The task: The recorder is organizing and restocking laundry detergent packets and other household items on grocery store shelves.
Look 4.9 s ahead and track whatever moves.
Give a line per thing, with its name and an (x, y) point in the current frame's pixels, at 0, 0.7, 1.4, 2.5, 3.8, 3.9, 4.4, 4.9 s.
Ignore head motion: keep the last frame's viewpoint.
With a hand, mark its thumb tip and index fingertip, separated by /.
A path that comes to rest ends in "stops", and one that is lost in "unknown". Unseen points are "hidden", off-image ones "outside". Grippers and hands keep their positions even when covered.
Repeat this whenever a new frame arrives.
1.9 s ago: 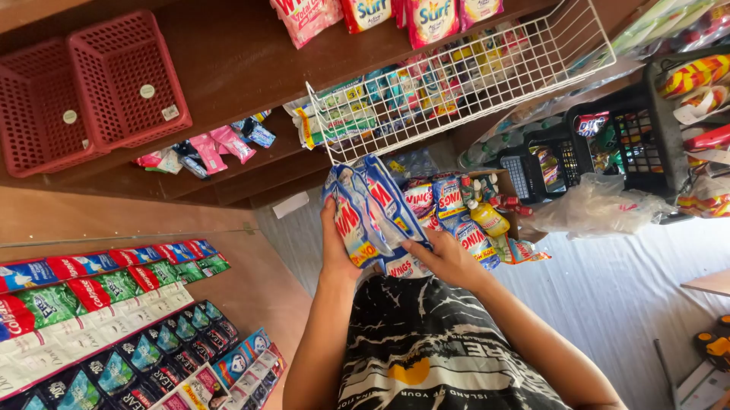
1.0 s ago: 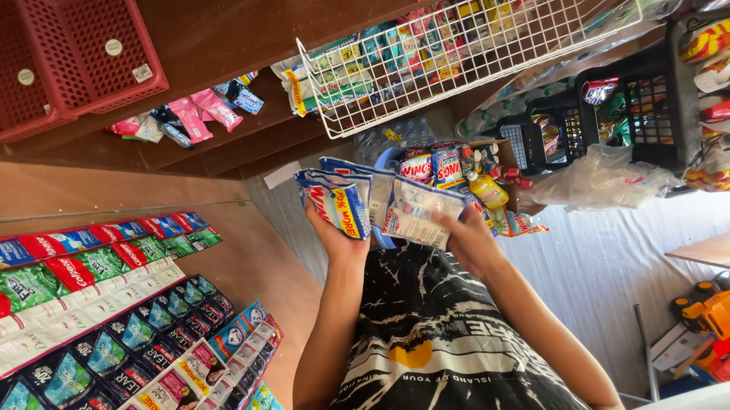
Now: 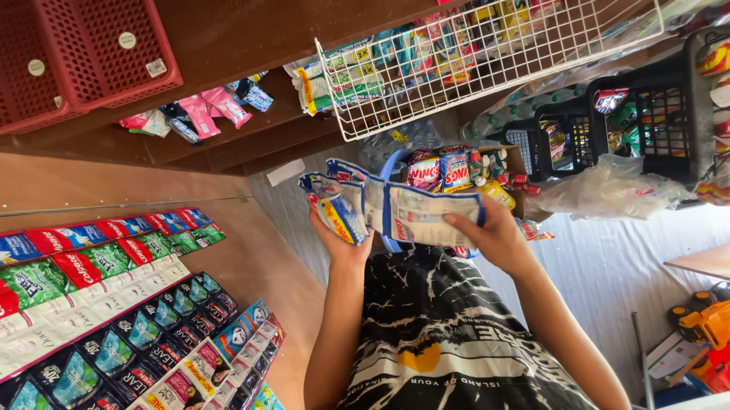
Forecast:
blue Wings detergent sachet strip: (379, 208) (448, 233) (446, 183) (472, 172) (432, 204) (427, 206) (386, 191) (273, 94)
left hand: (312, 201)/(336, 182) (435, 217)/(418, 184) (403, 176)/(421, 158) (454, 191)/(423, 144) (431, 203)/(420, 177) (425, 206)/(412, 176) (394, 207)/(378, 172) (279, 118)/(257, 92)
right hand: (448, 222)/(448, 206) (501, 187)/(456, 154) (468, 232)/(481, 174) (503, 160)/(492, 140) (435, 216)/(461, 163) (432, 215)/(448, 160) (403, 194)/(419, 133) (426, 194)/(421, 149)

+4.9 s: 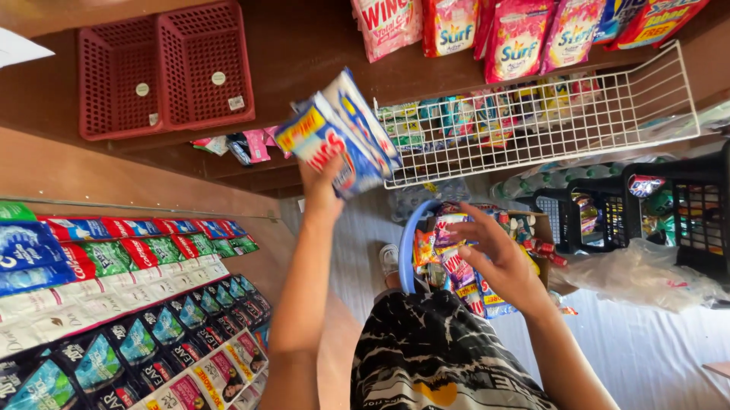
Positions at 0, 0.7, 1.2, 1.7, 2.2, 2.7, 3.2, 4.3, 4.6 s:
blue Wings detergent sachet strip: (336, 139) (323, 41) (314, 2) (345, 12) stops
blue Wings detergent sachet strip: (493, 298) (493, 298) (493, 298) (493, 298) (493, 298) (493, 298) (497, 251) stops
left hand: (336, 159)/(319, 133) (305, 15)/(297, 1) (324, 23)/outside (354, 92)/(337, 71) (480, 257)/(509, 248) (492, 292)/(497, 304) (493, 292)/(475, 280) (503, 295)/(485, 289) (505, 297)/(492, 287)
right hand: (462, 249)/(463, 206) (453, 258)/(459, 219) (444, 254)/(447, 223) (486, 248)/(468, 247) (488, 297)/(476, 261) (534, 310)/(531, 306) (539, 322)/(533, 308) stops

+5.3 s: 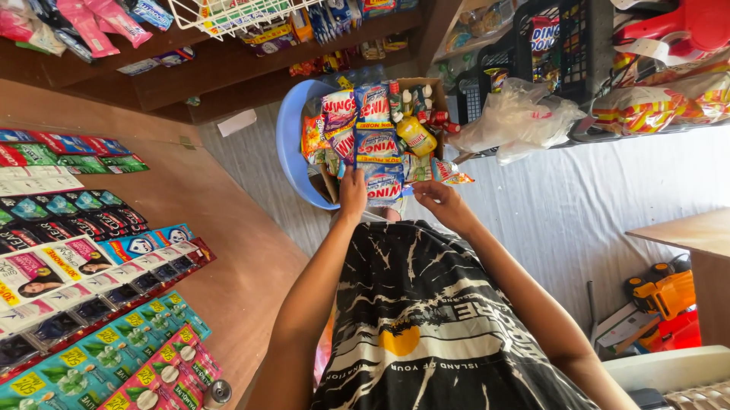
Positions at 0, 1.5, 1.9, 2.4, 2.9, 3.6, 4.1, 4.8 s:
blue Wings detergent sachet strip: (378, 146) (385, 183) (382, 171) (354, 151) (291, 101) (244, 66) (230, 57) (261, 102)
left hand: (359, 168)/(364, 171) (392, 223)/(401, 213) (388, 221)/(395, 199) (342, 171)/(355, 156) (252, 93)/(241, 67) (188, 31)/outside (163, 22)/(169, 6) (214, 72)/(231, 55)
right hand: (417, 198)/(414, 188) (381, 180)/(372, 162) (379, 119)/(373, 100) (352, 125)/(345, 98) (303, 113)/(303, 91) (262, 110)/(265, 80) (264, 137)/(272, 98) (302, 88)/(296, 70)

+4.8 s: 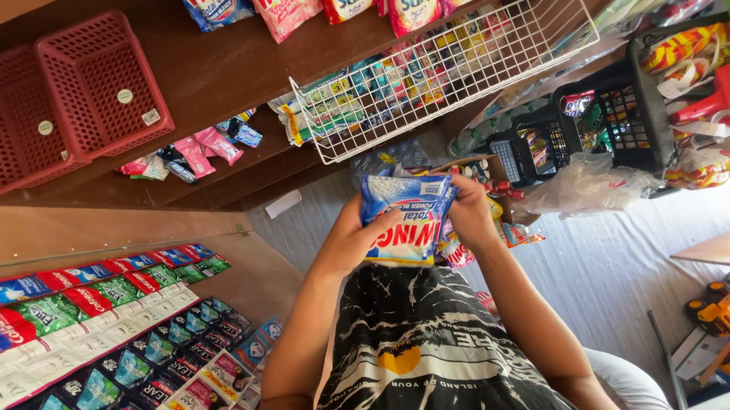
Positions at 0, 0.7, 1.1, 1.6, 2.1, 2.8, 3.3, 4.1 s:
blue Wings detergent sachet strip: (405, 219) (474, 195) (543, 178) (590, 160) (613, 164) (545, 142) (525, 180) (510, 181)
left hand: (394, 214)/(397, 194) (462, 186)/(455, 163) (558, 168)/(543, 148) (619, 192)/(599, 167) (646, 193)/(624, 162) (536, 118)/(514, 123) (514, 171)/(503, 168) (502, 180)/(491, 173)
right hand: (430, 198)/(424, 185) (487, 166)/(479, 145) (531, 155)/(514, 130) (569, 126)/(563, 99) (595, 128)/(567, 114) (572, 176)/(556, 167) (554, 188)/(542, 194) (552, 211)/(532, 194)

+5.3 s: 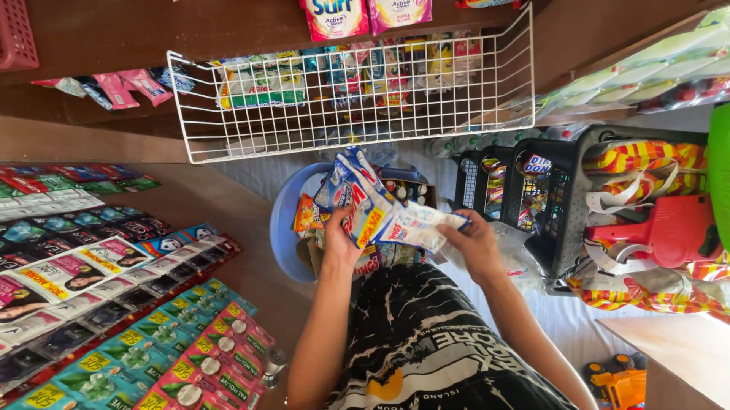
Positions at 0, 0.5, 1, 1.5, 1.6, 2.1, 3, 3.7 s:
blue Wings detergent sachet strip: (376, 208) (408, 226) (419, 230) (405, 230) (402, 228) (380, 216) (362, 228) (298, 246)
left hand: (348, 206)/(358, 192) (391, 226)/(391, 207) (397, 222)/(384, 196) (363, 206)/(355, 187) (365, 206)/(366, 191) (338, 207)/(365, 189) (320, 271)/(310, 212) (303, 250)/(289, 219)
right hand: (441, 228)/(446, 216) (449, 196)/(413, 196) (460, 193)/(415, 191) (441, 198)/(400, 206) (433, 197)/(395, 208) (458, 238)/(417, 201) (385, 256)/(405, 207) (307, 234)/(317, 186)

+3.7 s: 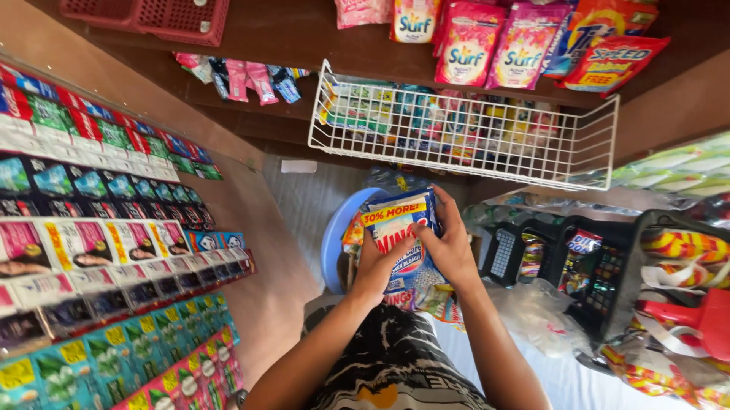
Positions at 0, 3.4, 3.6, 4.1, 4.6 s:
purple Wings detergent sachet strip: (398, 300) (414, 238) (408, 235) (413, 235) (417, 258)
left hand: (409, 239)/(394, 214) (422, 274)/(420, 267) (424, 270)/(411, 263) (425, 262)/(428, 250) (421, 243)/(428, 227)

